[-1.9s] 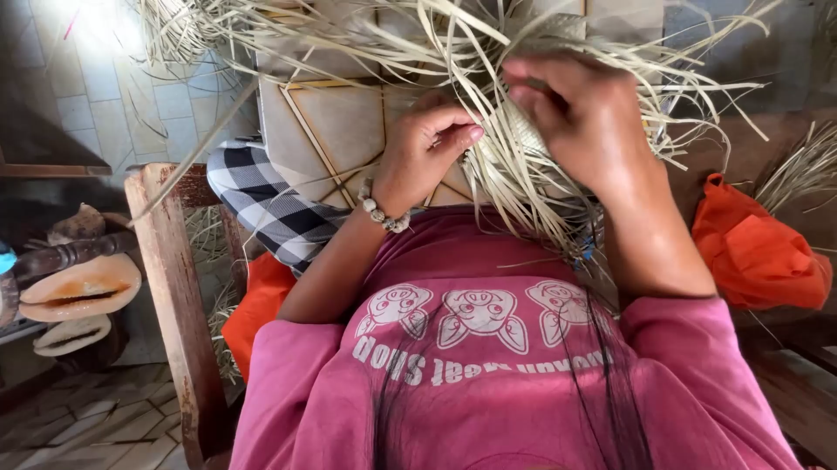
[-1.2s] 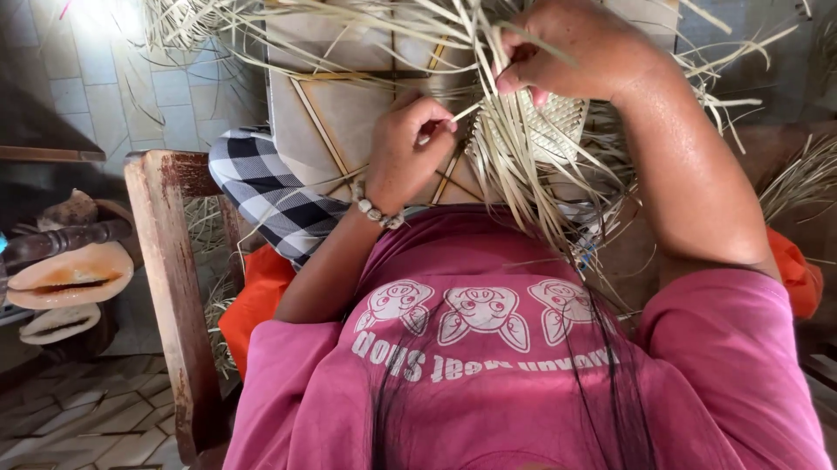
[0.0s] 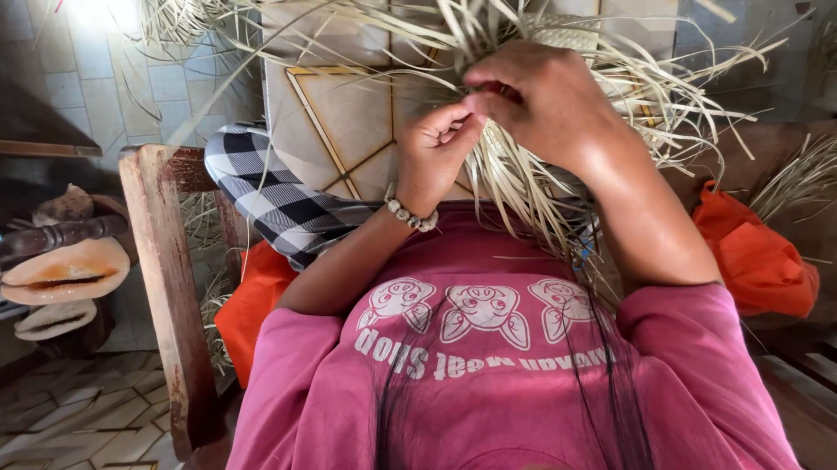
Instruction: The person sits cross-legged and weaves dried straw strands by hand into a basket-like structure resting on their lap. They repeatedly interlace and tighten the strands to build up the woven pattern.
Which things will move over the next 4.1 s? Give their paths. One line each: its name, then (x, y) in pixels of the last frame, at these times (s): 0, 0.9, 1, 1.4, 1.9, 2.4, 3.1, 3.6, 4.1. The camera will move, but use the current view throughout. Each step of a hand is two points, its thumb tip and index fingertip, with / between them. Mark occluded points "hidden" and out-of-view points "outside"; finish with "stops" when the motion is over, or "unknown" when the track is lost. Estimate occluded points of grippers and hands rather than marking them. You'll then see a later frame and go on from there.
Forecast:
partly woven straw basket with loose strands: (521, 104) (520, 104) (521, 102) (534, 98) (541, 102) (555, 100) (547, 99) (546, 98) (542, 92)
left hand: (483, 121)/(486, 112) (479, 119)/(480, 106) (475, 117)/(477, 102) (481, 114)/(484, 107) (489, 105)/(461, 138) (505, 124)/(514, 117) (497, 127)/(503, 126) (503, 128)/(509, 123) (493, 111)/(502, 114)
right hand: (467, 102)/(468, 85) (485, 98)/(490, 100) (491, 119)/(494, 116) (488, 191)/(482, 196) (598, 239)/(580, 207) (522, 131)/(533, 128) (516, 143)/(521, 130) (522, 150)/(522, 143) (510, 137)/(515, 131)

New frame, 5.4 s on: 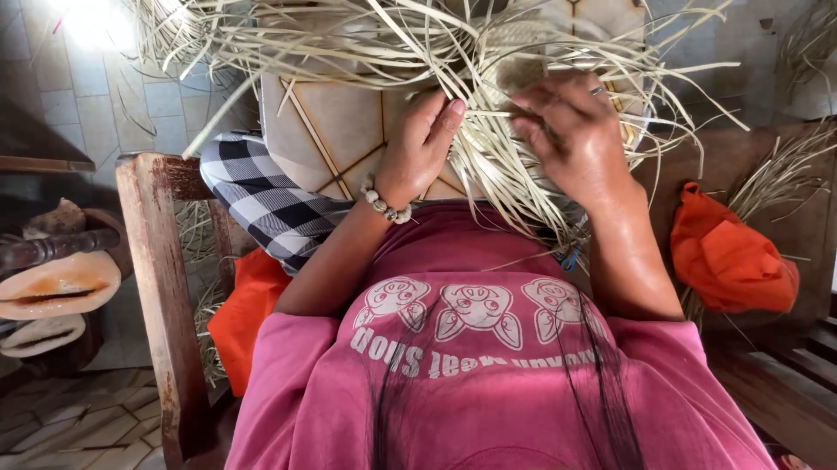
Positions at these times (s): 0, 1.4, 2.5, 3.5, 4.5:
partly woven straw basket with loose strands: (507, 94) (495, 90) (505, 70) (499, 93) (507, 90)
left hand: (459, 105)/(435, 133) (475, 102)/(469, 85) (453, 73)/(461, 40) (450, 111)/(447, 106) (452, 108)/(457, 103)
right hand: (510, 123)/(518, 102) (479, 81)/(470, 69) (416, 124)/(425, 125) (348, 260)/(333, 265) (478, 146)/(468, 141)

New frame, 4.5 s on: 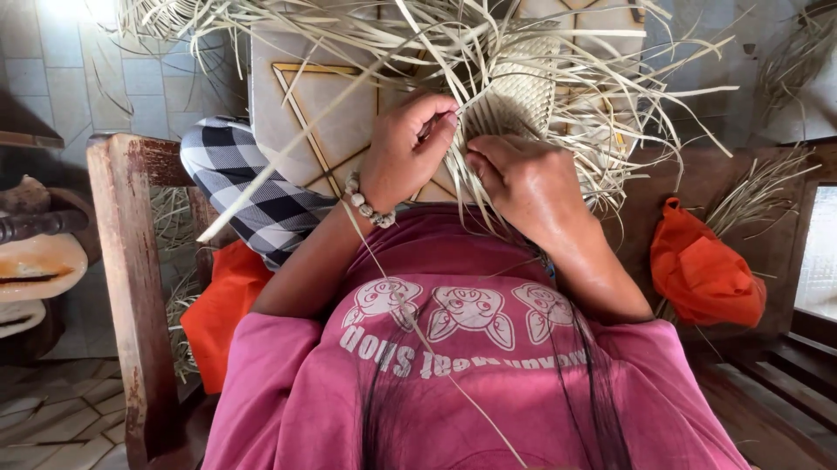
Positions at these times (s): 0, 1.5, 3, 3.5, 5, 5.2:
partly woven straw basket with loose strands: (513, 99) (501, 119) (499, 127) (499, 131) stops
left hand: (454, 113)/(460, 108) (453, 141)/(459, 88) (435, 125)/(438, 131) (442, 135)/(445, 143) (456, 141)/(451, 157) (452, 145)/(445, 161)
right hand: (479, 154)/(469, 148) (491, 78)/(459, 82) (465, 113)/(458, 119) (463, 113)/(460, 117) (474, 124)/(459, 130) (471, 127)/(464, 129)

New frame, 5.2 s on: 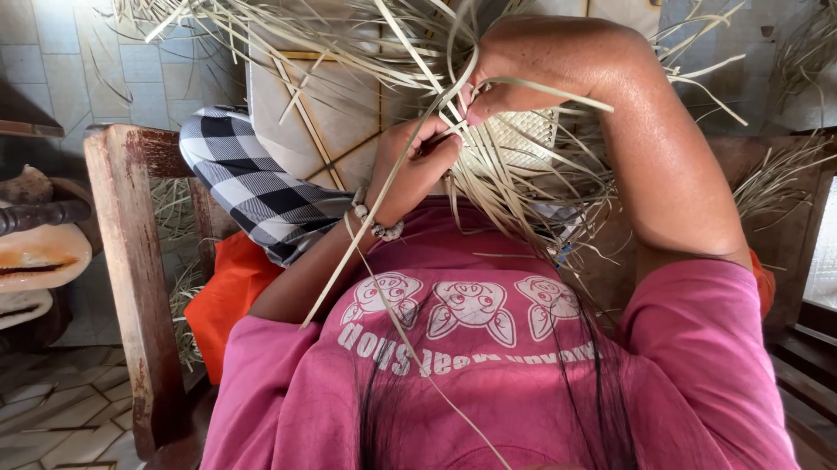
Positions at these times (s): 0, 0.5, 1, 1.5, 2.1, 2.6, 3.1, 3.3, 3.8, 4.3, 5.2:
partly woven straw basket with loose strands: (510, 131) (512, 127) (510, 127) (510, 129) (506, 135) (508, 137) (507, 137) (507, 137) (506, 118) (502, 111) (485, 118)
right hand: (477, 121)/(470, 122) (470, 117)/(467, 123) (459, 106)/(461, 103) (481, 99)/(457, 80) (465, 103)/(458, 106) (458, 95)/(461, 102) (464, 109)/(461, 116) (463, 92)/(455, 110) (471, 210)/(466, 204) (455, 123)/(446, 125) (423, 132)/(418, 131)

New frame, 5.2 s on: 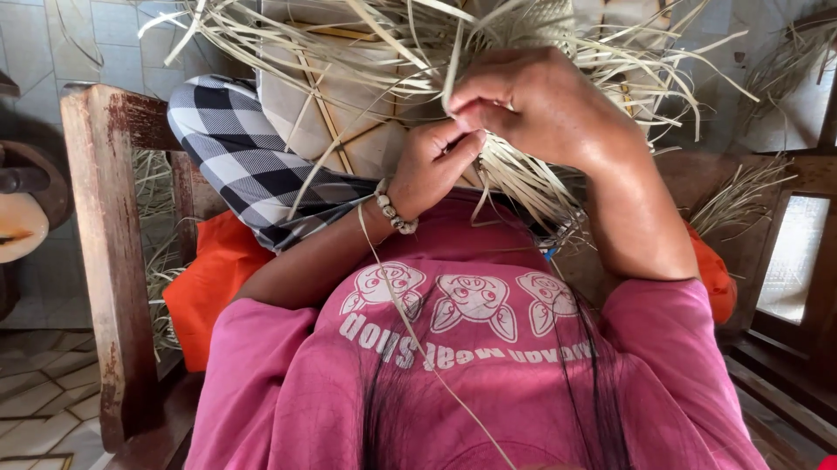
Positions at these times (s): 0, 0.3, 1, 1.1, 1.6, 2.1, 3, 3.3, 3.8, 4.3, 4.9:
partly woven straw basket with loose strands: (515, 107) (520, 104) (527, 100) (534, 99) (533, 100) (531, 98) (518, 108) (523, 100) (543, 92) (538, 86) (528, 89)
left hand: (483, 134)/(472, 149) (483, 138)/(458, 158) (484, 136)/(493, 140) (487, 140)/(493, 141) (486, 137)/(490, 134) (489, 142)/(495, 148) (488, 143)/(498, 129) (504, 142)/(482, 155) (510, 120)/(483, 138) (511, 111)/(504, 132) (485, 105)/(482, 103)
right hand: (455, 115)/(451, 113) (477, 105)/(467, 120) (496, 163)/(503, 161) (532, 153)/(538, 153) (521, 133)/(504, 128) (506, 147)/(503, 145) (468, 142)/(467, 121) (499, 115)/(489, 104) (504, 80)/(507, 82) (531, 160)/(526, 152) (539, 104)/(537, 100)

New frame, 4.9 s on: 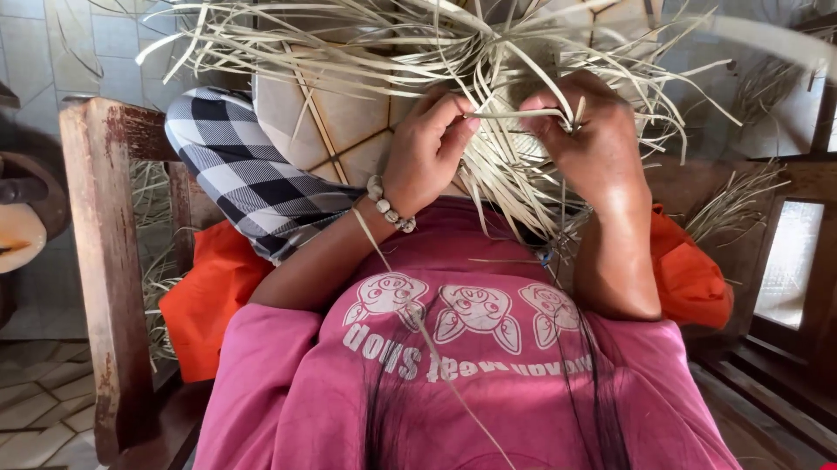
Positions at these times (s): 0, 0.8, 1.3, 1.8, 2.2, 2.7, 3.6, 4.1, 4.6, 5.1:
partly woven straw basket with loose strands: (515, 102) (506, 102) (494, 101) (495, 100) (495, 112) (500, 112) (496, 107) (504, 109) (497, 103) (493, 115)
left hand: (473, 117)/(470, 115) (460, 124)/(466, 119) (449, 121)/(454, 116) (453, 118)/(461, 121) (470, 134)/(464, 128) (471, 127)/(476, 106) (462, 123)/(475, 123) (464, 115)/(462, 105) (460, 121)/(458, 114) (457, 120)/(465, 114)
right hand: (526, 115)/(523, 113) (473, 141)/(490, 132) (465, 141)/(478, 132) (480, 144)/(470, 149) (441, 100)/(440, 117) (486, 105)/(451, 98) (483, 140)/(468, 145) (488, 136)/(483, 123) (474, 140)/(479, 119) (476, 113)/(471, 119)

